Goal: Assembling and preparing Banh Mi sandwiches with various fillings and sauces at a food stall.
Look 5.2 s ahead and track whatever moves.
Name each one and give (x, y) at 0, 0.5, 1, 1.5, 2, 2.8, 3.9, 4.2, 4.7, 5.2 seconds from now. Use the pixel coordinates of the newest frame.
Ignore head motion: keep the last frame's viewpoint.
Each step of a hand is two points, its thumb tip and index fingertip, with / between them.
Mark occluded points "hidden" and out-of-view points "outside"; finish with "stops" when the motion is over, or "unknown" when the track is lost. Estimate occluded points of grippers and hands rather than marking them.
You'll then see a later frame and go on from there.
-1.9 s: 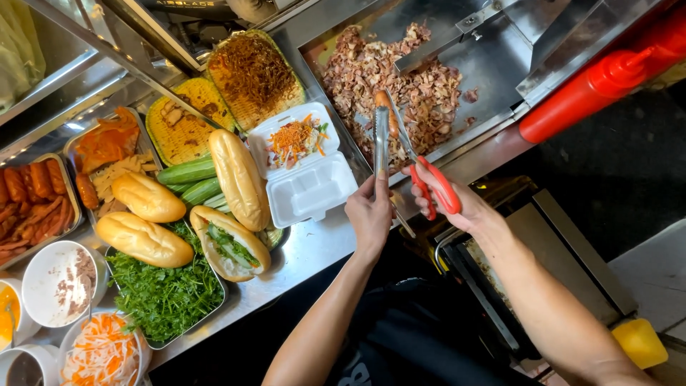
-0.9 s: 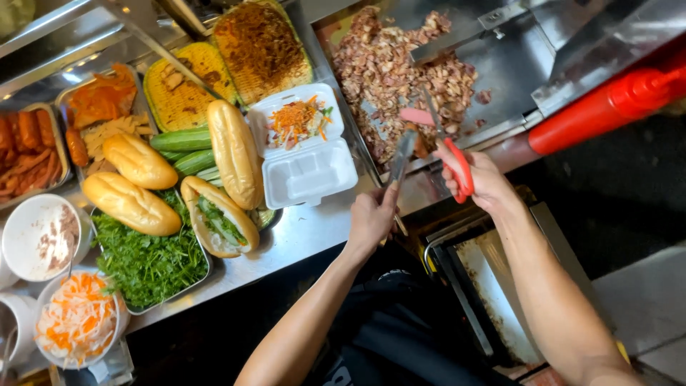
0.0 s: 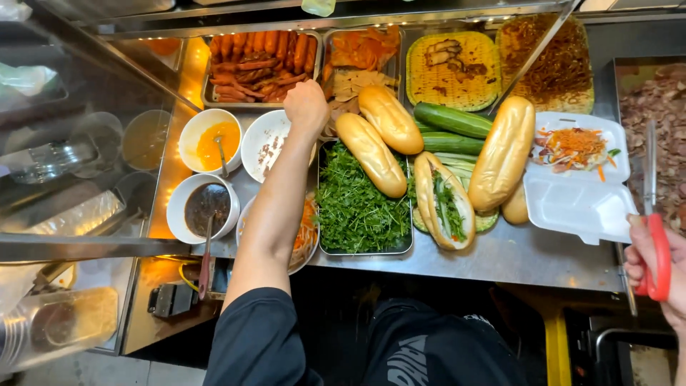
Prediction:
metal tongs: (428, 139) (314, 95) (340, 84) (608, 189) outside outside outside outside (352, 121) (350, 118)
red-handled scissors: (652, 220) (555, 214) (550, 225) (645, 229) outside outside outside outside outside outside
sausage: (328, 77) (328, 77) (347, 76) (637, 138) outside outside outside outside stops
left hand: (311, 89)/(310, 98) (320, 102)/(305, 109) (334, 97)/(328, 118) (603, 198)/(596, 224) outside outside outside outside (357, 139)/(346, 158) (342, 142)/(339, 148)
right hand: (636, 228)/(625, 225) (551, 236)/(538, 218) (544, 248)/(534, 229) (663, 235)/(626, 240) outside outside outside outside unknown

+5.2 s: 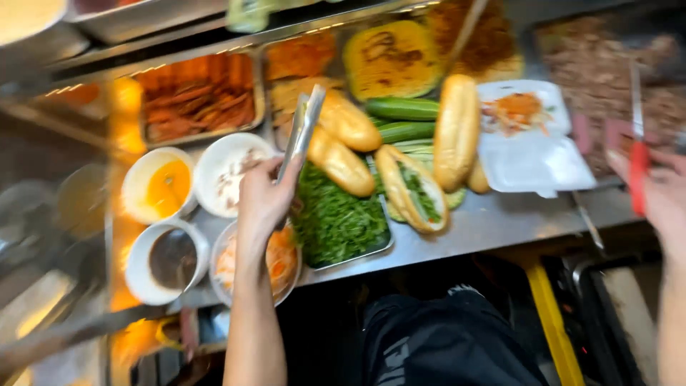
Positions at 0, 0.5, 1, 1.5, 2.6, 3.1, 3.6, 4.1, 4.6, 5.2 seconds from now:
metal tongs: (300, 137) (574, 170) (647, 132) (494, 196) (516, 191) (584, 189) (570, 163) (439, 180) (318, 108) (317, 100)
red-handled scissors: (639, 148) (685, 148) outside outside outside outside outside outside hidden hidden
split baguette with fillings: (412, 189) (412, 189) (412, 189) (418, 189) (422, 162) (348, 69) (453, 182) (378, 173) (219, 176) (224, 166)
left hand: (298, 164)/(297, 170) (577, 180)/(569, 187) (653, 155)/(620, 156) (417, 202)/(395, 191) (405, 178)/(395, 156) (331, 71)/(330, 62) (432, 197)/(423, 162) (370, 217)/(378, 188) (258, 200)/(194, 185) (257, 186)/(196, 174)
right hand: (608, 158)/(630, 156) (672, 168)/(677, 161) (639, 182)/(626, 153) (520, 219)/(513, 196) (557, 219)/(536, 204) (627, 232)/(609, 211) (600, 197)/(573, 184) (479, 195)/(458, 191) (332, 122)/(325, 105) (328, 103)/(329, 92)

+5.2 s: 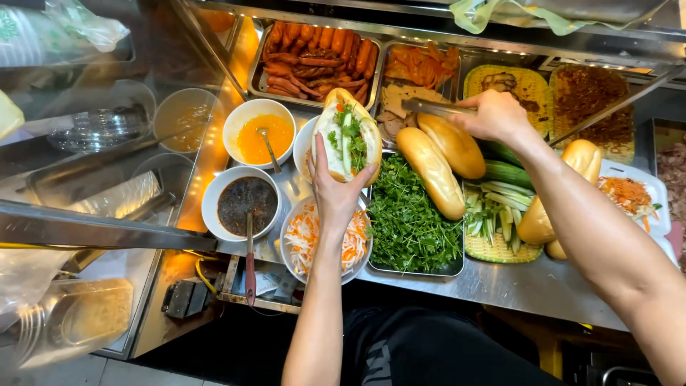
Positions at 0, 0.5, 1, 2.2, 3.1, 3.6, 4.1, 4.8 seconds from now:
metal tongs: (445, 109) (446, 96) (430, 103) (433, 84) (441, 116) (416, 146) (337, 65) (304, 71)
split baguette with fillings: (347, 137) (354, 138) (354, 135) (367, 118) (344, 130) (335, 122) (291, 136) (273, 137)
pale pork roll slice: hidden hidden hidden (359, 98) (332, 110) (320, 103) (274, 117) (253, 115)
orange-red meat slice: hidden hidden hidden hidden (342, 133) (334, 123) (289, 136) (279, 139)
pale pork roll slice: hidden hidden hidden hidden hidden (346, 141) (305, 152) (289, 153)
left hand: (376, 168)/(319, 134) (383, 167)/(324, 130) (382, 164)/(325, 125) (395, 149)/(339, 111) (377, 157)/(315, 125) (372, 157)/(305, 127) (331, 169)/(259, 143) (315, 171)/(245, 148)
right hand: (457, 117)/(458, 107) (455, 111)/(458, 98) (439, 117)/(441, 102) (447, 98)/(449, 90) (452, 128)/(451, 118) (442, 166)/(438, 141) (353, 77)/(349, 60) (313, 84)/(310, 64)

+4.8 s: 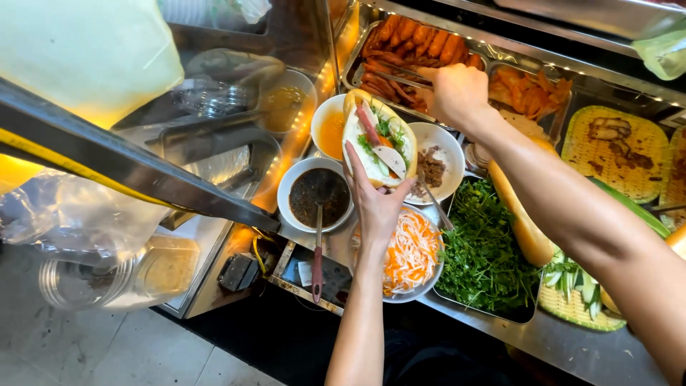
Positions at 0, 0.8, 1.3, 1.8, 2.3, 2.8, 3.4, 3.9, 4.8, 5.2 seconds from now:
metal tongs: (418, 77) (556, 169) (659, 162) (676, 194) outside outside outside outside outside outside
split baguette with fillings: (378, 139) (461, 137) (550, 151) (574, 176) (570, 173) outside outside outside outside outside
pale pork roll slice: (390, 160) (464, 159) (549, 173) (569, 201) (567, 196) hidden hidden hidden hidden hidden
thin red sausage strip: (367, 124) (455, 116) (551, 130) (581, 158) (573, 153) outside outside outside hidden hidden
pink sausage strip: hidden (470, 143) (563, 158) (585, 192) (583, 186) outside outside outside outside outside
left hand: (411, 184)/(348, 144) (489, 189)/(425, 130) (567, 205)/(513, 135) (572, 234)/(541, 156) (577, 229)/(541, 154) (681, 298)/(664, 198) outside outside outside outside
right hand: (425, 93)/(425, 71) (581, 205)/(585, 173) (666, 185)/(666, 182) outside outside outside outside outside outside outside

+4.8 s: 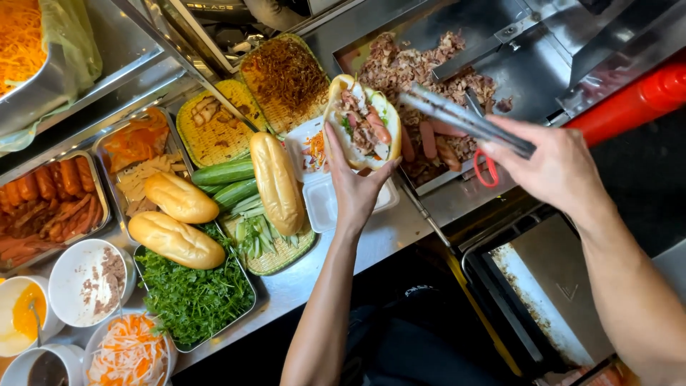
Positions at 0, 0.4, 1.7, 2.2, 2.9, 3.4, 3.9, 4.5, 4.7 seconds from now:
metal tongs: (469, 121) (477, 103) (294, 81) (304, 200) (161, 279) outside outside outside outside
split baguette with fillings: (362, 122) (370, 123) (223, 172) (231, 187) (107, 335) outside outside outside outside
pink sausage strip: (378, 127) (386, 127) (240, 172) (243, 177) (142, 329) outside outside hidden hidden
left hand: (397, 164)/(328, 126) (406, 163)/(335, 131) (272, 199)/(192, 185) (288, 208)/(204, 203) (186, 346)/(76, 366) outside outside outside outside
right hand: (486, 154)/(487, 120) (493, 121)/(491, 99) (320, 97)/(310, 70) (331, 216)/(319, 184) (203, 293)/(175, 262) outside outside outside outside

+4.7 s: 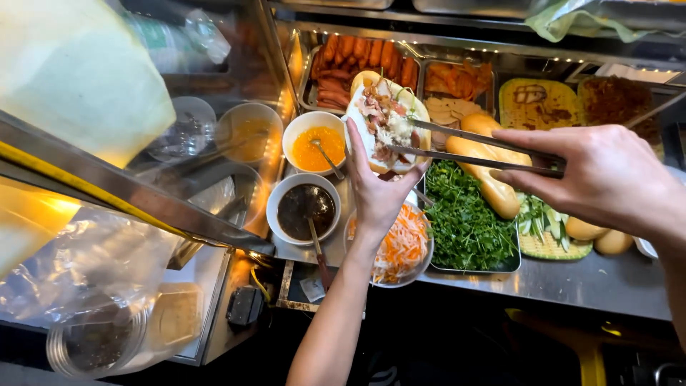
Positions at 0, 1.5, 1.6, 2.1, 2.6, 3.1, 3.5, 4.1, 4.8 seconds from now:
metal tongs: (480, 149) outside outside outside outside outside outside (676, 222) outside
split baguette with fillings: (387, 124) (603, 129) (598, 131) (559, 141) (572, 131) (563, 132) (551, 143) (565, 183) (648, 184)
left hand: (426, 166)/(348, 122) (604, 192)/(550, 122) (603, 194)/(547, 123) (574, 194)/(515, 132) (586, 185)/(521, 121) (579, 186)/(518, 122) (563, 201)/(507, 138) (578, 246)/(521, 181) (665, 250)/(585, 169)
right hand: (513, 174)/(508, 132) outside outside outside outside outside outside outside outside

